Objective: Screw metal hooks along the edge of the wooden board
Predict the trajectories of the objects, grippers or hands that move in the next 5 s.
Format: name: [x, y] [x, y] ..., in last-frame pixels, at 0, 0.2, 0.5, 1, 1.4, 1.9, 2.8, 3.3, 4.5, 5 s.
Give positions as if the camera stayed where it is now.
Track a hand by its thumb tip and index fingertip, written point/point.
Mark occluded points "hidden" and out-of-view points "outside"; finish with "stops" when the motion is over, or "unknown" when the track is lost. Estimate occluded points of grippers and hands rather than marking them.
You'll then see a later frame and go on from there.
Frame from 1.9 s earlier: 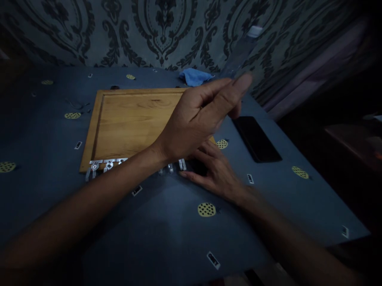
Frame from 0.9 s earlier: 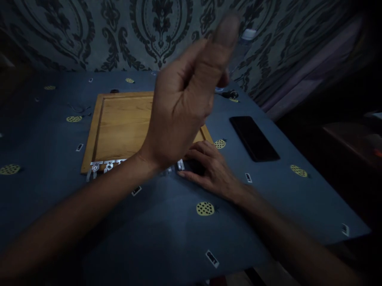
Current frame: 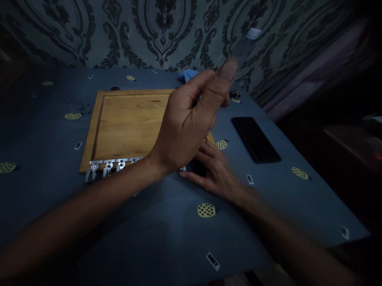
left hand: [228, 73]/[223, 109] [229, 75]/[222, 110] [266, 38]/[226, 115] [260, 36]/[220, 114] [221, 71]/[223, 109] [271, 34]/[221, 112] [259, 80]/[232, 112] [260, 99]/[245, 125] [249, 64]/[222, 113] [250, 33]/[217, 111]

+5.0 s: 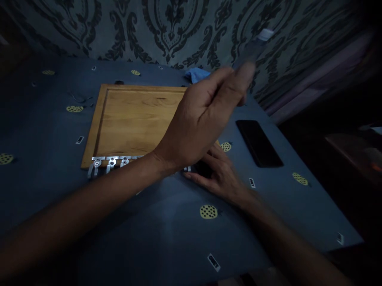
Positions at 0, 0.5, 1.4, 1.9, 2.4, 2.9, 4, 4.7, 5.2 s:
left hand: [292, 26]/[238, 112] [284, 49]/[239, 117] [265, 103]/[268, 121] [253, 63]/[264, 89] [239, 72]/[242, 99] [251, 74]/[239, 105] [222, 64]/[219, 95] [243, 69]/[230, 104] [256, 94]/[260, 115]

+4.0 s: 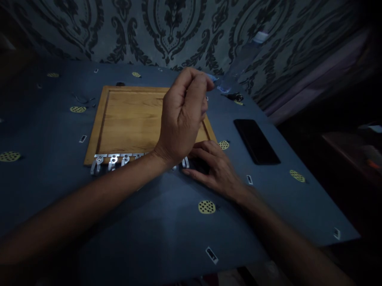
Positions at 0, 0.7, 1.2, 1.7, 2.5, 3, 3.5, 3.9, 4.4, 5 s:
left hand: [214, 66]/[212, 93] [232, 70]/[222, 101] [245, 92]/[249, 111] [238, 84]/[238, 106] [235, 60]/[238, 88] [231, 76]/[232, 100] [236, 85]/[235, 109] [241, 99]/[249, 109] [251, 85]/[240, 111] [252, 68]/[240, 104]

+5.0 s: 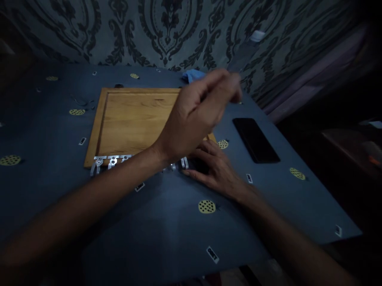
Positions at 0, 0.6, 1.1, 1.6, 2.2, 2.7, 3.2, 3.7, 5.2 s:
left hand: [246, 69]/[234, 104] [233, 75]/[230, 102] [243, 93]/[242, 111] [227, 93]/[233, 101] [236, 87]/[234, 104] [235, 103]/[242, 114] [213, 82]/[221, 89] [216, 94]/[222, 98] [237, 59]/[226, 104]
right hand: [182, 171]/[180, 152] [181, 171]/[180, 153] [182, 171]/[180, 153] [186, 173]/[186, 142] [182, 172]/[180, 154] stops

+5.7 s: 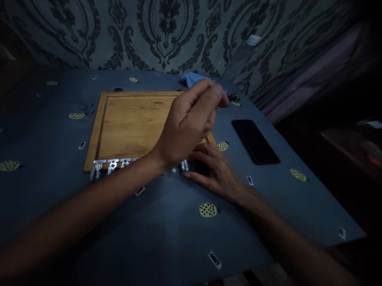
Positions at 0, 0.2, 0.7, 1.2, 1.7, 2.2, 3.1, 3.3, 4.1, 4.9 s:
left hand: [227, 81]/[223, 108] [232, 90]/[233, 109] [217, 92]/[225, 103] [218, 74]/[217, 98] [219, 88]/[222, 105] [233, 100]/[238, 118] [205, 93]/[212, 101] [210, 94]/[219, 103] [203, 80]/[211, 92] [206, 91]/[214, 100]

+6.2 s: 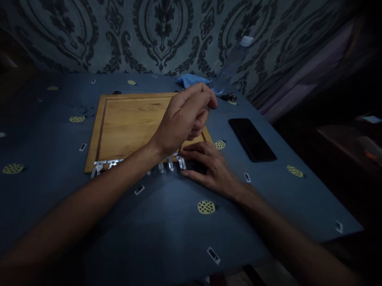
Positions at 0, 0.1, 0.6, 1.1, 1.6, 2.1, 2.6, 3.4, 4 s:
left hand: [213, 91]/[211, 108] [212, 92]/[209, 109] [205, 77]/[205, 98] [210, 88]/[208, 108] [213, 91]/[211, 113] [216, 94]/[213, 115] [208, 75]/[205, 103] [215, 89]/[212, 111] [222, 101]/[223, 115]

